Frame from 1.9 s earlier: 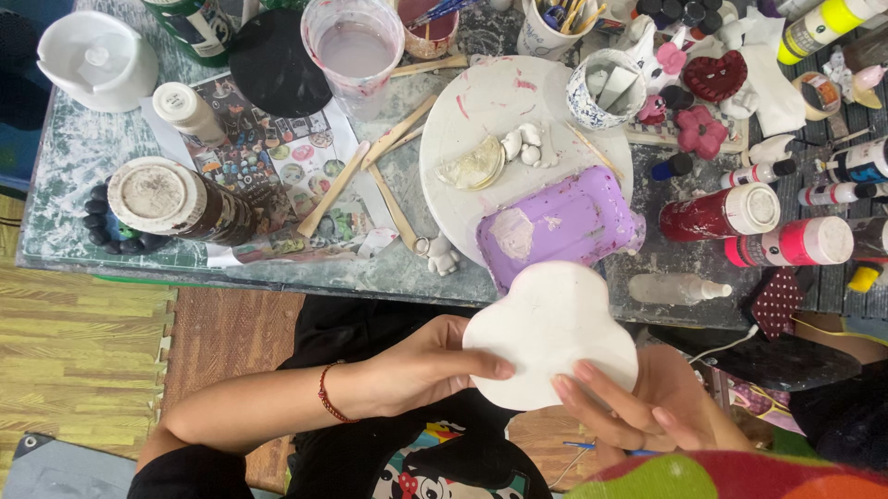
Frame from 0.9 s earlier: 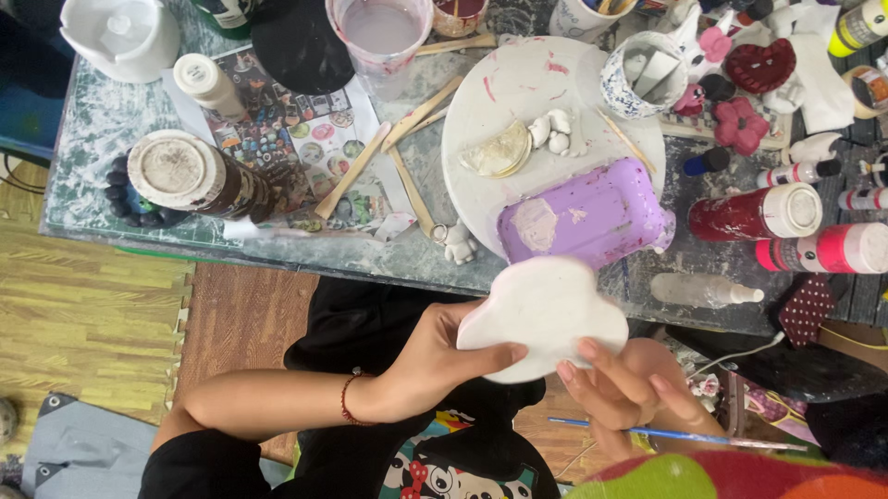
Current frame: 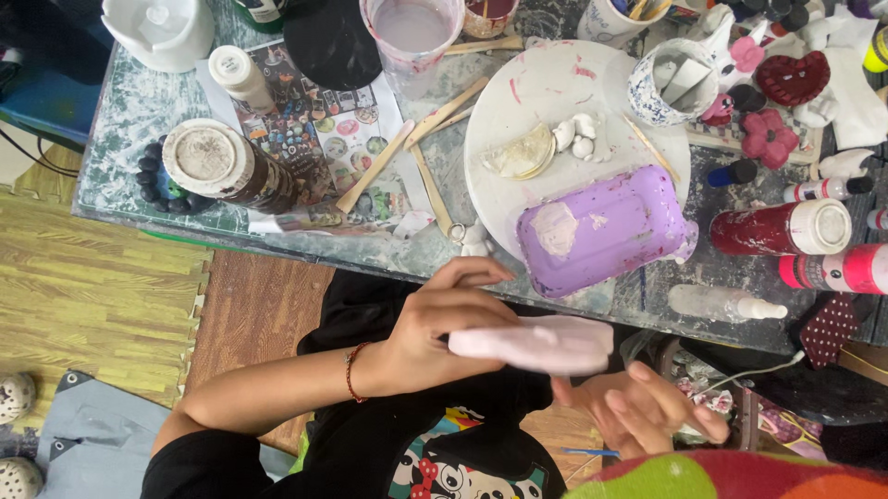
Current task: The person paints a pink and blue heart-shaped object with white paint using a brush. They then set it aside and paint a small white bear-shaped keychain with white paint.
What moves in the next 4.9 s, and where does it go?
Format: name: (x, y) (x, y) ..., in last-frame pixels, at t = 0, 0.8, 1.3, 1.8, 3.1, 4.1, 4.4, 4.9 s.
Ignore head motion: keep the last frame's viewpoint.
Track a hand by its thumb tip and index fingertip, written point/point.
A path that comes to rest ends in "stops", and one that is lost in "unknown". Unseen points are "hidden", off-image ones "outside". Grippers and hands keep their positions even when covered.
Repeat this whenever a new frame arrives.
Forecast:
pink and blue heart-shaped dish: (533, 344) (545, 386) (543, 385) (536, 384) (533, 366) (533, 385) (532, 373) (515, 336)
thin light blue paintbrush: (597, 452) (652, 373) (674, 365) (668, 386) (669, 389) (696, 420) (714, 403) (703, 330)
left hand: (511, 358)/(514, 334) (502, 364)/(534, 360) (510, 375)/(526, 361) (495, 351)/(524, 355) (515, 379)/(524, 295) (510, 378)/(514, 368) (502, 372)/(514, 343) (501, 353)/(496, 285)
right hand: (581, 397)/(614, 411) (562, 392)/(613, 379) (578, 400)/(622, 394) (602, 395)/(568, 363) (563, 393)/(601, 392) (575, 407)/(566, 375) (588, 397)/(622, 387) (736, 348)/(694, 294)

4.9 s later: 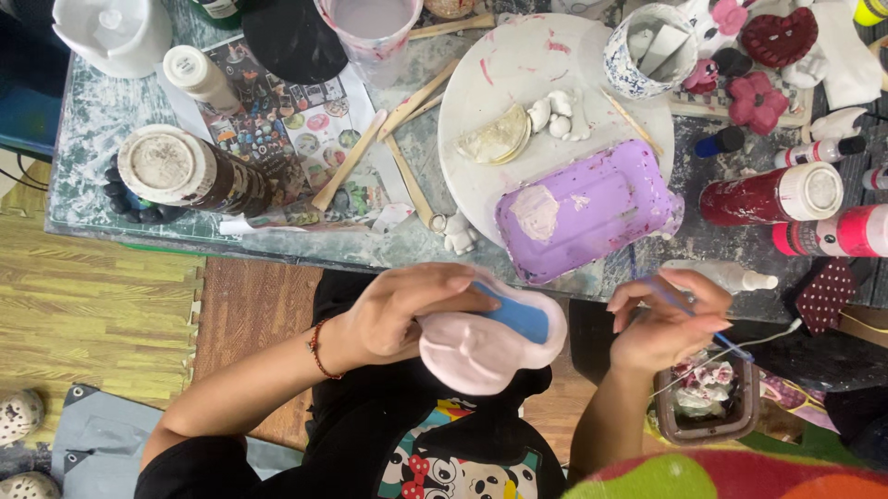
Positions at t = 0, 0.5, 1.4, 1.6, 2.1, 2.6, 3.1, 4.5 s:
pink and blue heart-shaped dish: (490, 333) (484, 345) (488, 348) (487, 348) (497, 361) (491, 355) (477, 322) outside
thin light blue paintbrush: (687, 312) (632, 268) (566, 353) (563, 357) (595, 390) (584, 375) (590, 382) hidden
left hand: (479, 349)/(464, 282) (455, 334)/(448, 324) (458, 345)/(461, 327) (447, 350)/(454, 333) (482, 305)/(431, 193) (450, 244)/(531, 221) (431, 232)/(518, 202) outside
right hand: (719, 328)/(677, 275) (663, 284)/(636, 263) (524, 393)/(562, 391) (533, 389)/(568, 399) (556, 398)/(550, 388) (556, 389)/(580, 409) (516, 344)/(556, 375) outside

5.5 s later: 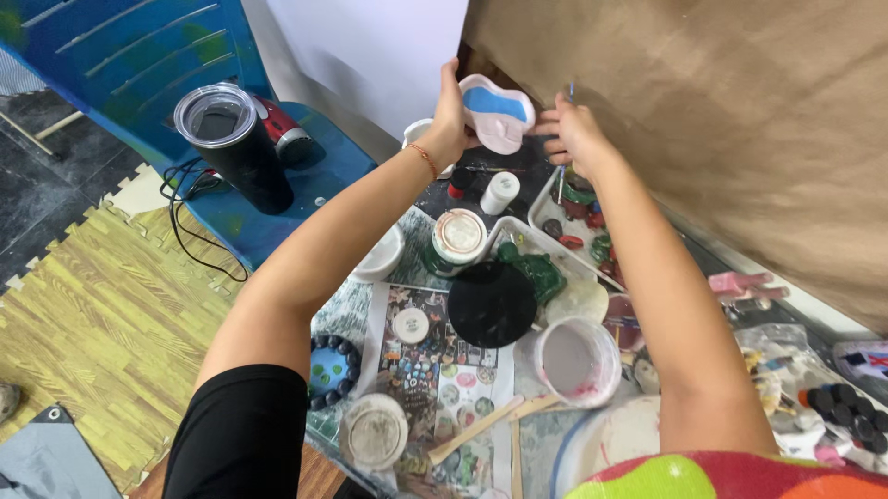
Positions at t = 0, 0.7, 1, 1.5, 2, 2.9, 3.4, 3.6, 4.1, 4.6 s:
pink and blue heart-shaped dish: (495, 114) (514, 123) (518, 131) (518, 136) (517, 126) stops
thin light blue paintbrush: (570, 94) (572, 113) (569, 115) (565, 120) (559, 96) (768, 285) (680, 284) (685, 280) stops
left hand: (452, 57)/(483, 84) (475, 66)/(465, 102) (484, 66)/(457, 90) (487, 63)/(455, 86) (532, 80)/(536, 90) (691, 304)/(696, 289) (673, 332)/(677, 308) (659, 317)/(655, 299) (655, 322)/(655, 301) (646, 326)/(652, 305)
right hand: (563, 93)/(539, 115) (565, 108)/(541, 133) (559, 111)/(539, 136) (561, 115)/(539, 138) (555, 110)/(537, 120) (782, 311)/(784, 317) (688, 318)/(691, 310) (684, 315)/(697, 315) (688, 310)/(702, 311) (679, 311)/(699, 313)

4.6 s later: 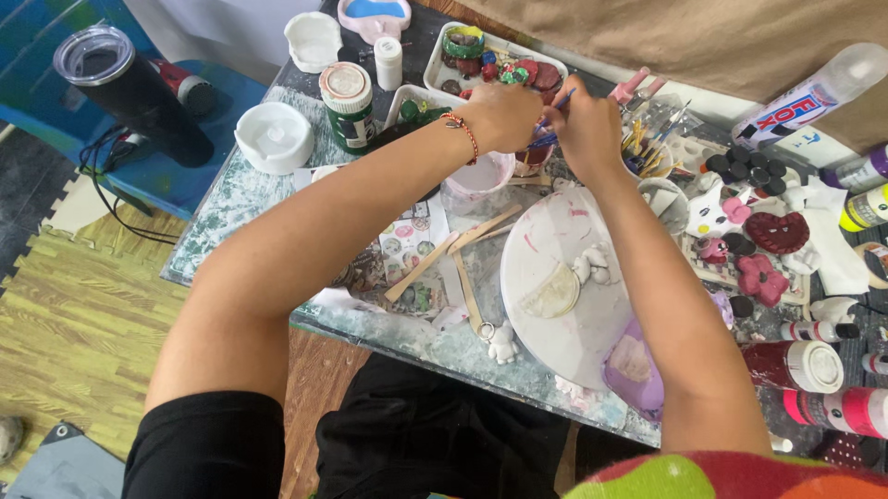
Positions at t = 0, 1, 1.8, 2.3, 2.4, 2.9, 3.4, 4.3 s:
thin light blue paintbrush: (558, 105) (571, 98) (586, 110) (523, 126) (511, 130) (448, 146) stops
purple plastic palette tray: (638, 367) (638, 367) (638, 367) (638, 367) (638, 367) (638, 367) (869, 429) outside
left hand: (520, 138)/(523, 122) (517, 122)/(505, 124) (514, 111)/(519, 111) (515, 136)/(530, 78) (546, 223)/(564, 167) (600, 386)/(622, 352) (714, 449)/(735, 398) outside
right hand: (543, 115)/(556, 109) (557, 95)/(576, 100) (595, 83)/(611, 97) (547, 148)/(571, 116) (589, 190)/(608, 156) (672, 412)/(701, 414) (763, 469)/(782, 455) outside

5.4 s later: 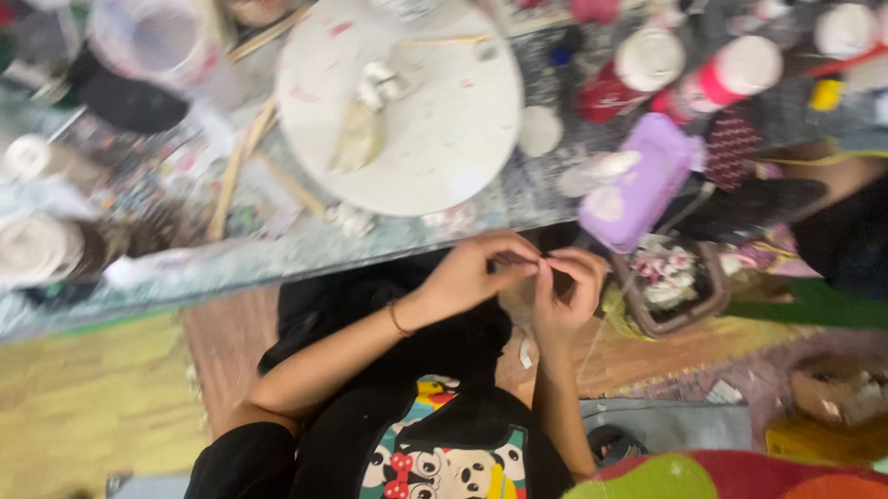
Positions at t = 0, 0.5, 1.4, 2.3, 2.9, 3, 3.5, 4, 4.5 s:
small white bear keychain: (351, 219) (351, 219) (351, 219) (351, 219) (362, 230) (353, 230) (402, 223) (425, 213) (457, 205)
left hand: (531, 274)/(536, 256) (368, 365)/(374, 351) (347, 308)/(348, 303) (338, 265)/(273, 205) (331, 261)/(278, 216) (320, 262)/(261, 218) (314, 271)/(241, 200) (318, 213)/(321, 183) (347, 183)/(350, 132)
right hand: (540, 262)/(555, 263) (407, 359)/(407, 345) (392, 297)/(395, 294) (372, 261)/(370, 257) (367, 259)/(367, 251) (360, 259)/(360, 241) (360, 232)/(354, 221) (406, 207)/(374, 191) (419, 208)/(405, 216)

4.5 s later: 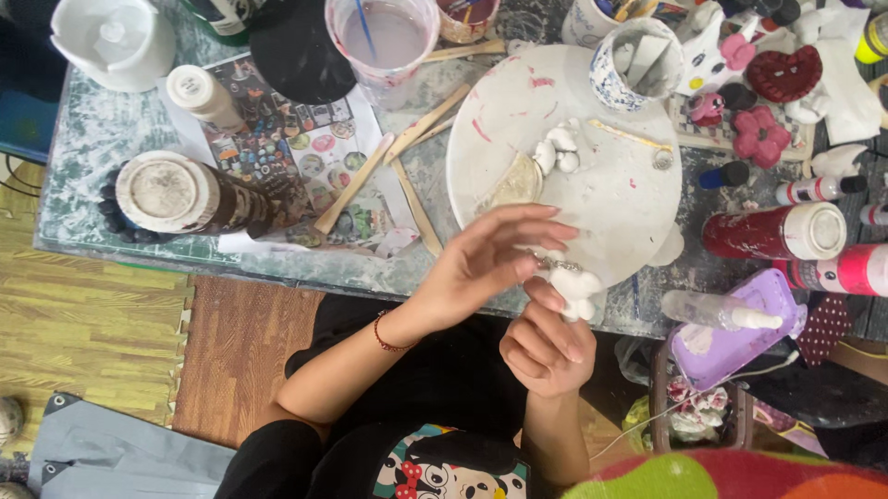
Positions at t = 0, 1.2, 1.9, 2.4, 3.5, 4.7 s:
small white bear keychain: (572, 288) (592, 226) (586, 227) (454, 192) (603, 265) (605, 282)
dark blue paintbrush with orange bristles: (635, 297) (635, 297) (632, 243) (522, 93) (740, 355) (728, 261)
left hand: (531, 265)/(551, 218) (603, 246)/(614, 203) (587, 243)/(597, 204) (447, 205)/(451, 169) (602, 302)/(614, 237) (601, 306)/(624, 260)
right hand: (571, 301)/(561, 308) (648, 299)/(657, 303) (643, 314)/(636, 303) (555, 116)/(567, 108) (794, 392)/(755, 372) (657, 253)/(703, 288)

